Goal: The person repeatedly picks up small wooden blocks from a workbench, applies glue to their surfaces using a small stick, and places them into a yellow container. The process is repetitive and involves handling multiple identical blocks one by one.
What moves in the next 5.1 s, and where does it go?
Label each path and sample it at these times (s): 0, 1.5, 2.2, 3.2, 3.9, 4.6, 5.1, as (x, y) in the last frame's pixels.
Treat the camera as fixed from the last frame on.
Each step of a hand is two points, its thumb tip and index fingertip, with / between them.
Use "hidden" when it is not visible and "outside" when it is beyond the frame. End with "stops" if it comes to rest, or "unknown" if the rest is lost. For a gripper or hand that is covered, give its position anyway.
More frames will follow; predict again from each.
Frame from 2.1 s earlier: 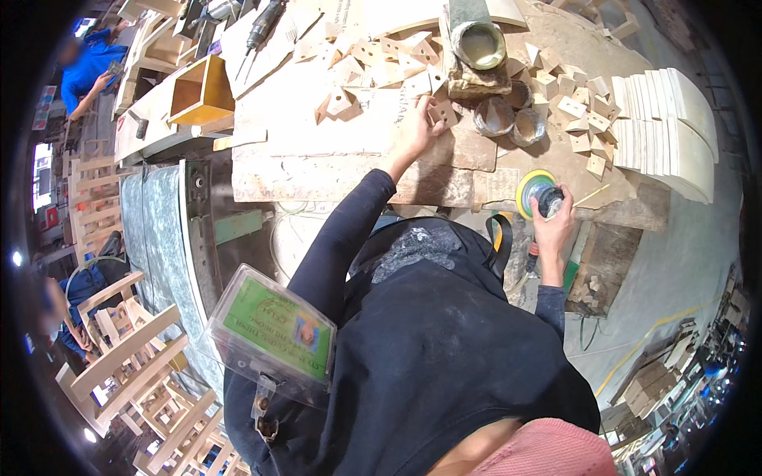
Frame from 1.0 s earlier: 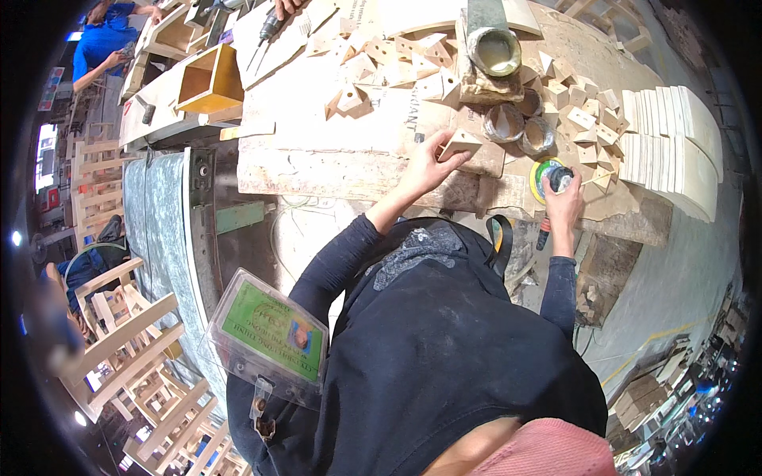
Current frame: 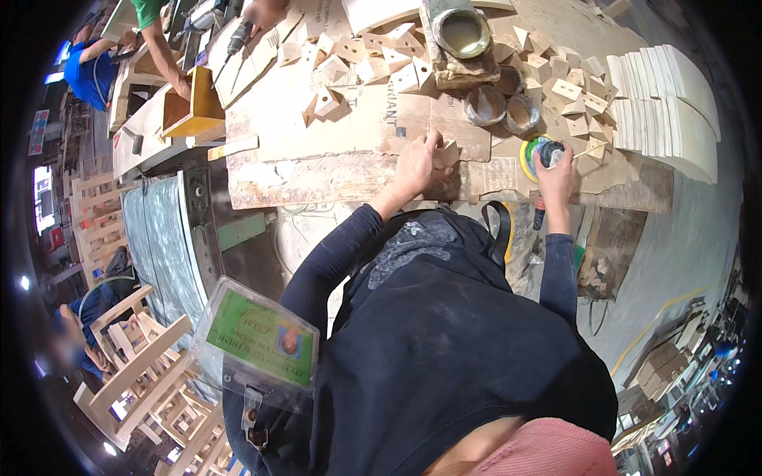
yellow-green pneumatic disc sander: (543, 157) (525, 189) (549, 147) stops
thin wooden glue stick: (588, 151) (588, 151) (605, 136) (516, 48) (520, 50) (479, 74) (465, 115)
triangular wooden block with holes: (445, 155) (492, 171) (408, 137) (378, 128) (383, 109) (415, 89) (412, 91)
left hand: (448, 170)/(438, 143) (492, 184)/(499, 162) (386, 130)/(414, 128) (354, 131)/(382, 124) (355, 112)/(384, 101) (374, 92)/(421, 83) (369, 97)/(416, 80)
right hand: (538, 154)/(564, 142) (522, 191)/(545, 169) (589, 127)/(598, 111) (506, 48)/(508, 47) (522, 49)/(518, 49) (523, 68)/(515, 66) (525, 92)/(519, 86)

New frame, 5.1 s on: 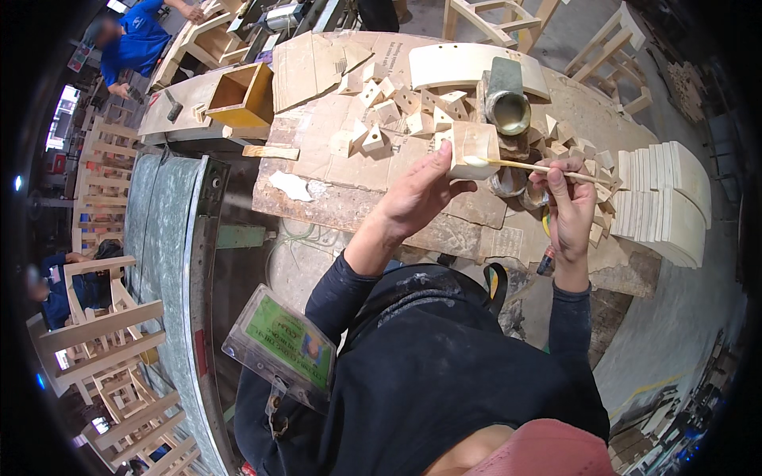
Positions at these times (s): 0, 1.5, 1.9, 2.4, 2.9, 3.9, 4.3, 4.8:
thin wooden glue stick: (543, 169) (555, 164) (559, 160) (548, 122) (564, 124) (394, 82) (378, 73) (444, 95)
triangular wooden block with holes: (474, 150) (477, 150) (473, 148) (425, 147) (375, 145) (193, 119) (199, 113) (199, 113)
left hand: (443, 145)/(477, 143) (453, 152)/(476, 140) (448, 150)/(472, 136) (402, 153)/(419, 138) (356, 154)/(367, 149) (204, 114)/(196, 125) (204, 114)/(187, 122) (326, 131)/(330, 122)
right hand: (555, 170)/(551, 165) (564, 165)/(560, 164) (575, 160)/(568, 160) (544, 124)/(549, 121) (569, 130)/(566, 123) (407, 89)/(407, 83) (389, 77)/(390, 72) (459, 107)/(463, 101)

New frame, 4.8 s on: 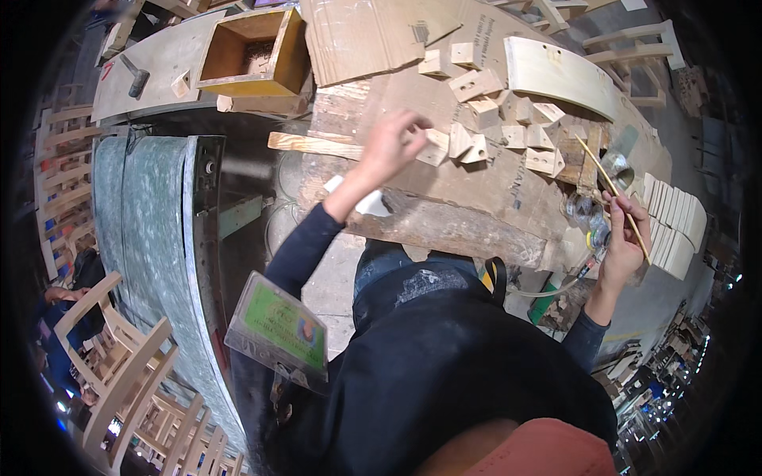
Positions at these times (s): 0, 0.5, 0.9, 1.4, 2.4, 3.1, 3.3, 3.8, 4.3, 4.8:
thin wooden glue stick: (612, 190) (641, 226) (638, 199) (629, 197) (638, 245) (640, 256) (645, 250) (637, 251) (605, 153) (515, 81)
triangular wooden block with holes: (475, 150) (483, 149) (537, 200) (550, 205) (604, 241) (612, 251) (613, 254) (612, 249) (360, 112) (182, 90)
left hand: (423, 137)/(427, 125) (489, 161)/(478, 146) (536, 191)/(539, 186) (542, 198)/(548, 192) (594, 236)/(600, 219) (603, 243)/(612, 223) (604, 246)/(611, 225) (599, 236)/(611, 219) (341, 136)/(355, 113) (191, 87)/(186, 102)
right hand: (616, 205)/(621, 200) (642, 234)/(645, 227) (636, 199)/(634, 193) (635, 203)/(629, 196) (642, 246)/(638, 242) (647, 260)/(646, 255) (649, 257)/(650, 250) (642, 254)/(642, 250) (627, 167)/(621, 163) (537, 79)/(532, 83)

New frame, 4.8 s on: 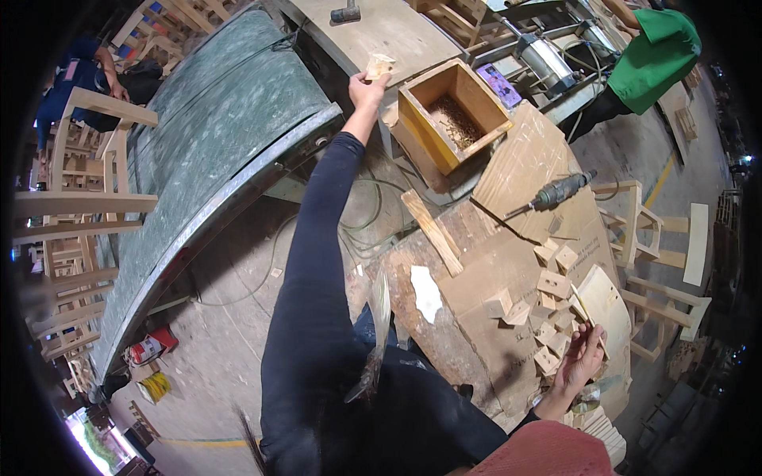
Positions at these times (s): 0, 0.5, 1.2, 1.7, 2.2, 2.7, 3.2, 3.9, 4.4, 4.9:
thin wooden glue stick: (588, 319) (591, 315) (597, 411) (578, 432) (582, 429) (579, 421) (577, 432) (566, 452) stops
triangular wooden block with holes: (498, 305) (498, 305) (503, 305) (522, 355) (525, 411) (534, 413) (550, 414) (554, 441) (553, 441) (552, 448)
left hand: (387, 74)/(367, 76) (395, 68)/(345, 48) (496, 309)/(511, 289) (514, 355)/(518, 346) (521, 416)/(532, 402) (539, 405)/(547, 401) (549, 408)/(555, 403) (557, 434)/(563, 431) (555, 434)/(562, 428) (555, 439)/(562, 437)
right hand: (600, 329)/(595, 327) (603, 323)/(598, 321) (597, 428)/(595, 421) (579, 440)/(578, 437) (583, 425)/(581, 426) (581, 423)/(580, 418) (578, 435)/(578, 427) (567, 455)/(569, 450) (559, 461)/(562, 457) (563, 462)/(566, 460)

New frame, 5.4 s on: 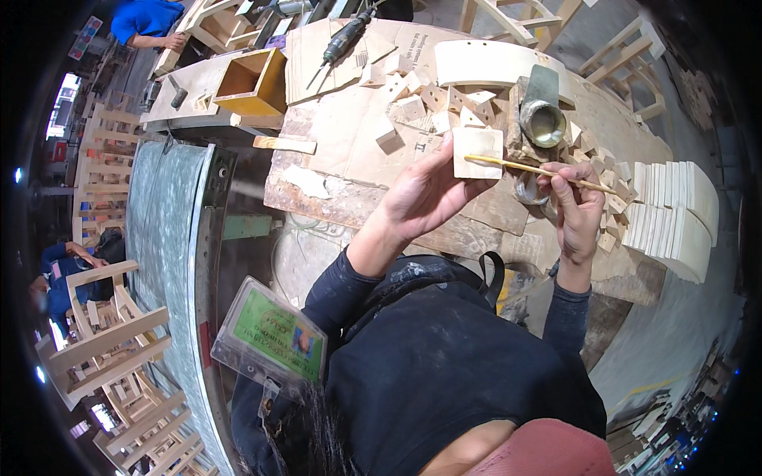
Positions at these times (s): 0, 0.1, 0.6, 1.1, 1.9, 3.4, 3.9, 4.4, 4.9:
thin wooden glue stick: (541, 171) (532, 169) (469, 89) (405, 50) (464, 58) hidden (587, 147) (587, 143) (671, 259)
triangular wooden block with holes: (477, 154) (467, 148) (263, 103) (199, 108) (204, 102) hidden (207, 98) (207, 98) hidden
left hand: (448, 138)/(484, 135) (437, 134)/(474, 131) (267, 111)/(282, 103) (213, 102)/(204, 115) (218, 110)/(195, 118) (238, 72)/(225, 73) (225, 81)/(224, 80) (405, 163)/(401, 159) (578, 203)/(588, 192)
right hand: (558, 178)/(562, 175) (549, 173)/(555, 168) (493, 91)/(490, 89) (413, 41)/(415, 46) (478, 57)/(474, 63) (515, 76)/(511, 81) (591, 143)/(596, 151) (588, 147)/(590, 141) (672, 252)/(673, 245)

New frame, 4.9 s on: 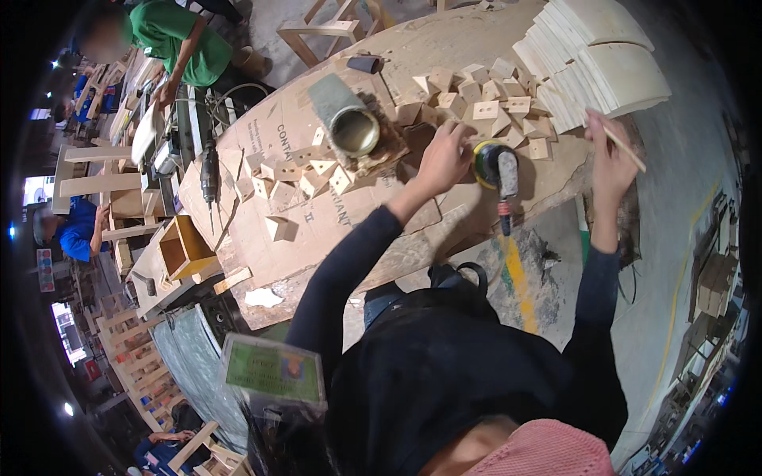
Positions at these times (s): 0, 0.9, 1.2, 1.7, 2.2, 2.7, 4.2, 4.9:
thin wooden glue stick: (599, 127) (490, 107) (419, 116) (416, 120) (415, 118) (408, 134) (405, 170) (374, 161)
triangular wooden block with holes: (462, 129) (390, 164) (335, 202) (323, 210) (329, 199) (343, 178) (340, 204) (336, 206)
left hand: (467, 152)/(469, 133) (366, 172)/(400, 142) (312, 215)/(339, 188) (297, 223)/(322, 201) (306, 207)/(329, 187) (318, 193)/(342, 167) (301, 216)/(339, 180) (299, 218)/(333, 188)
right hand: (594, 120)/(590, 110) (510, 109)/(497, 101) (417, 116)/(415, 114) (403, 121)/(403, 122) (417, 114)/(415, 116) (429, 119)/(420, 124) (425, 163)/(427, 154) (396, 151)/(395, 142)

